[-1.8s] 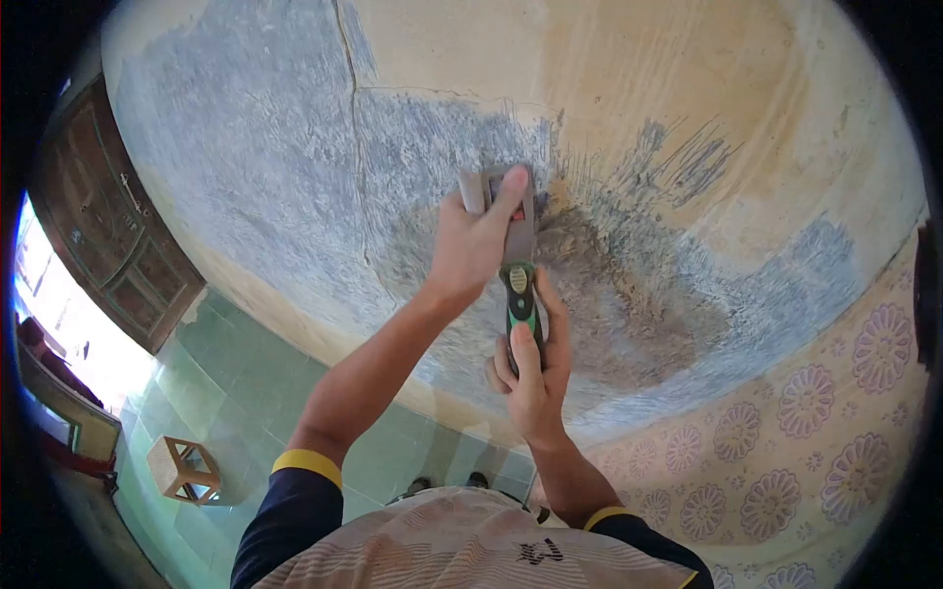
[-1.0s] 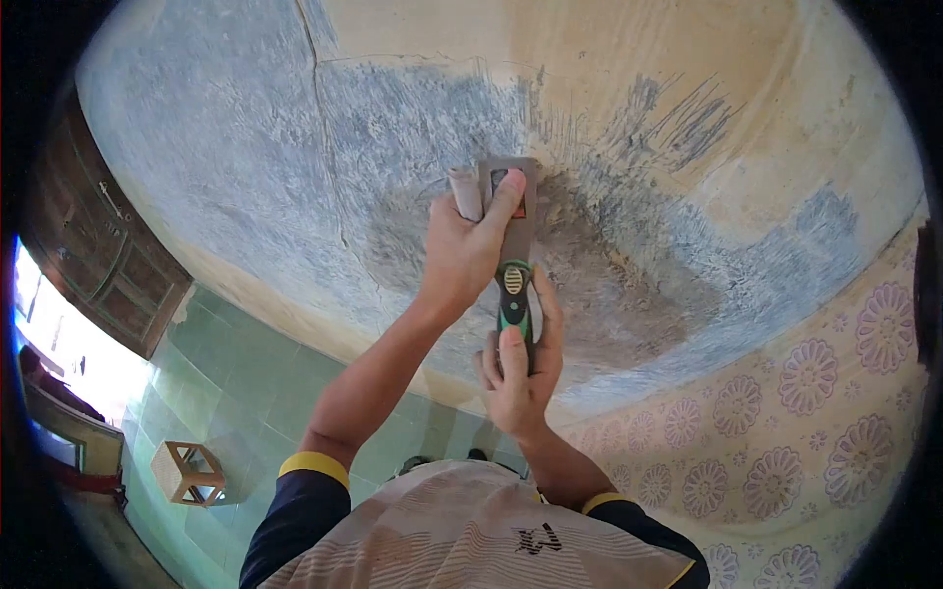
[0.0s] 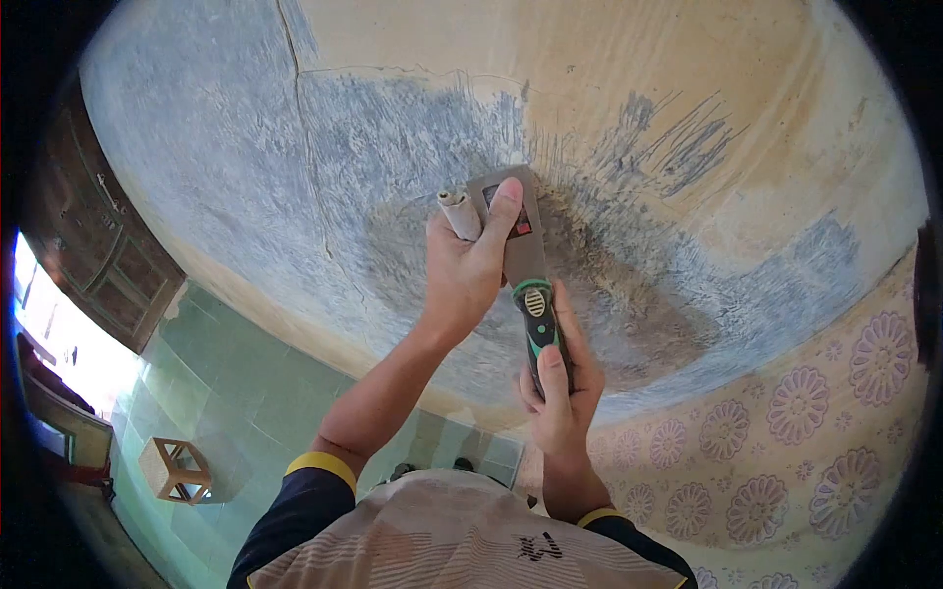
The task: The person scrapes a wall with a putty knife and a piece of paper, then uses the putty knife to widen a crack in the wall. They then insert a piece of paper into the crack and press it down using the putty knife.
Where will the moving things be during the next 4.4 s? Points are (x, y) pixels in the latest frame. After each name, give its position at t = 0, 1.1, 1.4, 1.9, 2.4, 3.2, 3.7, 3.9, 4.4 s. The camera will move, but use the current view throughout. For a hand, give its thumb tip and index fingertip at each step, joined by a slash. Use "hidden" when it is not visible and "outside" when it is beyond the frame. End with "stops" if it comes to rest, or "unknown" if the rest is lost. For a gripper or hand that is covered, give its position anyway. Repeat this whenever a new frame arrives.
putty knife with green and black handle: (530, 287) (559, 291) (494, 305) (466, 409) (456, 412) (359, 360) (330, 121) (336, 127) (358, 131)
rolled piece of paper: (460, 215) (469, 228) (438, 233) (428, 422) (421, 420) (356, 374) (340, 162) (350, 159) (337, 169)
left hand: (510, 182)/(522, 220) (509, 196)/(521, 231) (482, 211)/(488, 236) (440, 410)/(456, 411) (425, 427)/(442, 422) (363, 378)/(363, 345) (338, 149)/(328, 82) (356, 144)/(339, 86) (350, 140)/(338, 104)
right hand: (550, 345)/(554, 290) (599, 353)/(592, 290) (487, 351)/(476, 324) (444, 432)/(445, 435) (425, 434)/(434, 431) (378, 390)/(385, 372) (367, 139)/(371, 128) (422, 184)/(379, 223) (563, 155)/(432, 207)

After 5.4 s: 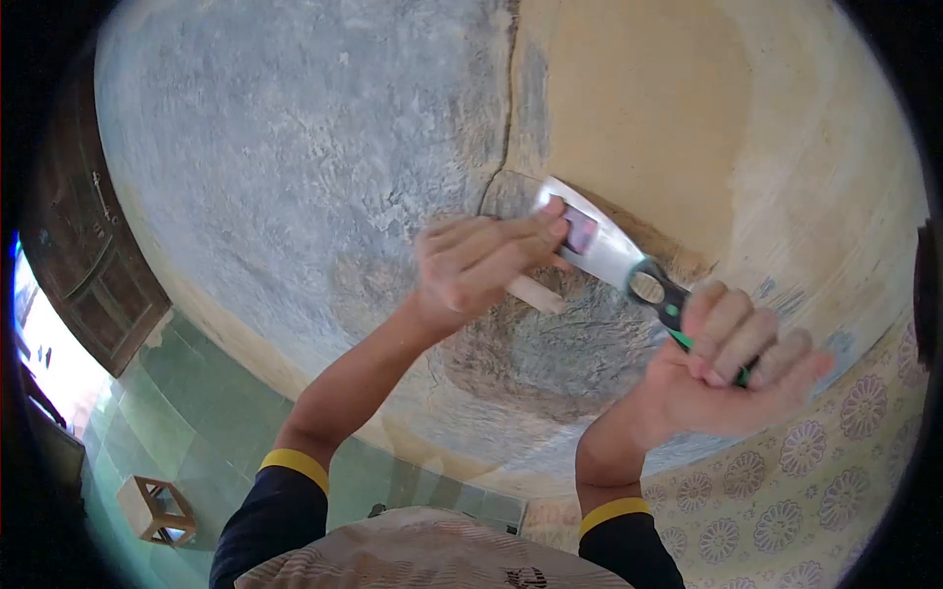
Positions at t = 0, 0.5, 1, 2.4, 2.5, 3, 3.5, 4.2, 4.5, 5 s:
putty knife with green and black handle: (641, 280) (621, 261) (621, 266) (633, 286) (626, 274) (625, 268) (626, 285) (634, 285) (626, 276) (619, 286)
rolled piece of paper: (532, 293) (510, 272) (507, 269) (525, 280) (515, 273) (509, 269) (523, 279) (522, 276) (518, 268) (515, 269)
left hand: (546, 265)/(561, 229) (535, 238)/(538, 214) (538, 238)/(537, 215) (541, 260)/(547, 236) (536, 249)/(536, 225) (531, 241)/(527, 229) (524, 242)/(522, 228) (534, 252)/(534, 240) (518, 236)/(519, 223) (525, 244)/(524, 230)
right hand: (831, 358)/(760, 385) (824, 342)/(749, 348) (827, 340)/(749, 351) (803, 354)/(740, 380) (797, 335)/(738, 363) (797, 326)/(743, 353) (791, 350)/(723, 374) (796, 331)/(734, 370) (802, 327)/(742, 366) (779, 344)/(718, 392)

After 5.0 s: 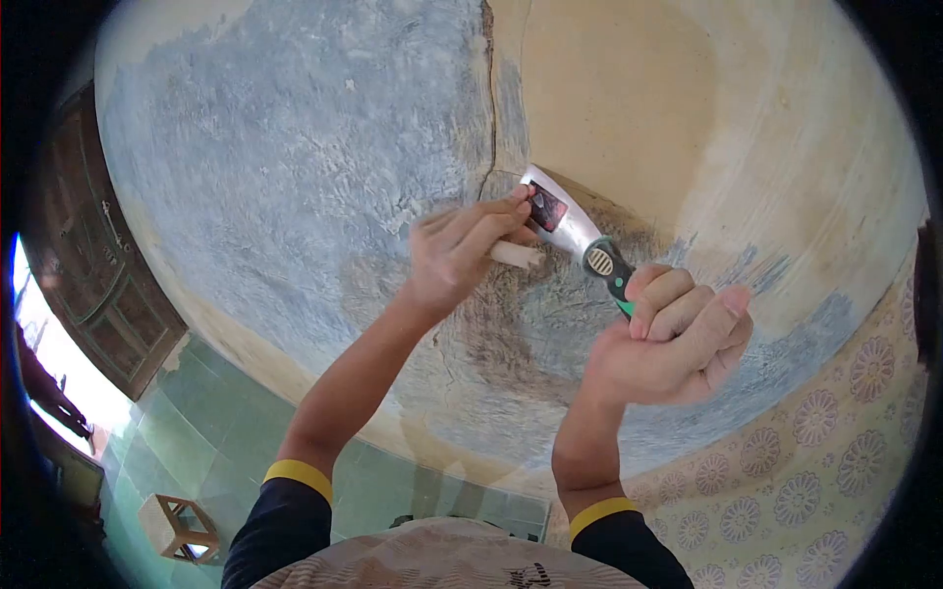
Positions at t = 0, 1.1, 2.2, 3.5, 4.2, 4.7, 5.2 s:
putty knife with green and black handle: (597, 255) (582, 236) (549, 270) (527, 274) (528, 250) (515, 256) (511, 255)
rolled piece of paper: (511, 255) (488, 225) (520, 253) (514, 262) (517, 234) (511, 238) (507, 237)
left hand: (518, 232)/(515, 219) (506, 216)/(504, 205) (520, 223)/(536, 194) (507, 228)/(514, 205) (504, 205)/(512, 179) (499, 206)/(502, 185) (494, 208)/(498, 193)
right hand: (739, 282)/(693, 335) (714, 251)/(679, 314) (540, 312)/(570, 247) (504, 309)/(561, 242) (502, 288)/(558, 218) (489, 289)/(549, 220) (483, 292)/(543, 223)

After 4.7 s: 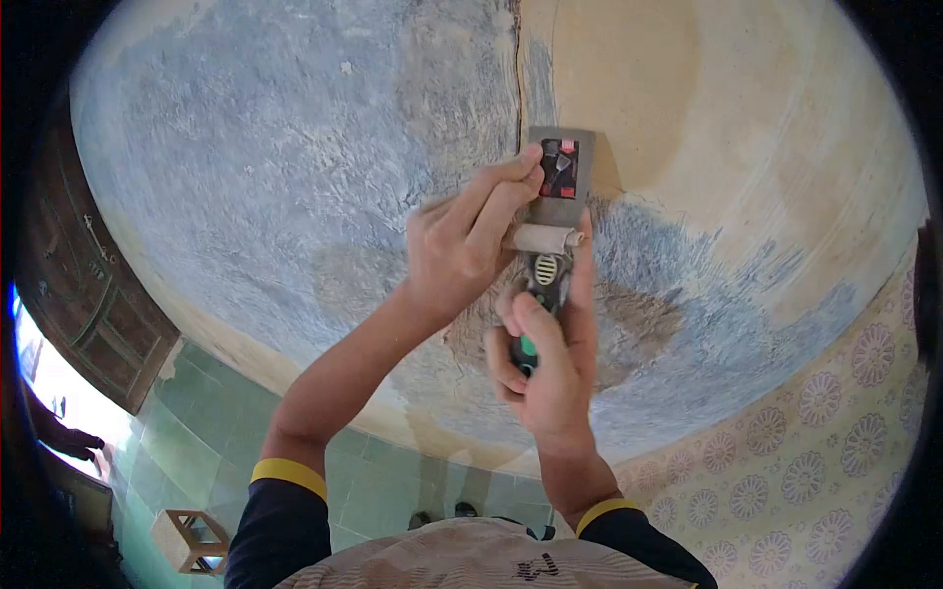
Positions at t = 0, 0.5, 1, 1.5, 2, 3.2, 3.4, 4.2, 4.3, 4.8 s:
putty knife with green and black handle: (548, 259) (542, 258) (533, 263) (536, 283) (547, 242) (541, 228) (543, 249) (547, 200) (549, 171) (556, 127)
rolled piece of paper: (541, 239) (536, 237) (531, 241) (527, 263) (540, 218) (535, 200) (537, 224) (540, 168) (543, 135) (557, 92)
left hand: (524, 202)/(531, 181) (519, 204)/(526, 189) (503, 211)/(516, 190) (515, 230)/(523, 205) (524, 186)/(524, 160) (521, 171)/(525, 156) (514, 185)/(522, 167) (513, 138)/(526, 115) (519, 124)/(528, 99) (523, 93)/(541, 52)
right hand: (526, 300)/(581, 218) (518, 302)/(574, 221) (510, 307)/(564, 230) (514, 317)/(567, 240) (531, 285)/(571, 201) (513, 279)/(570, 194) (522, 292)/(571, 205) (527, 247)/(575, 154) (527, 237)/(571, 148) (541, 180)/(584, 98)

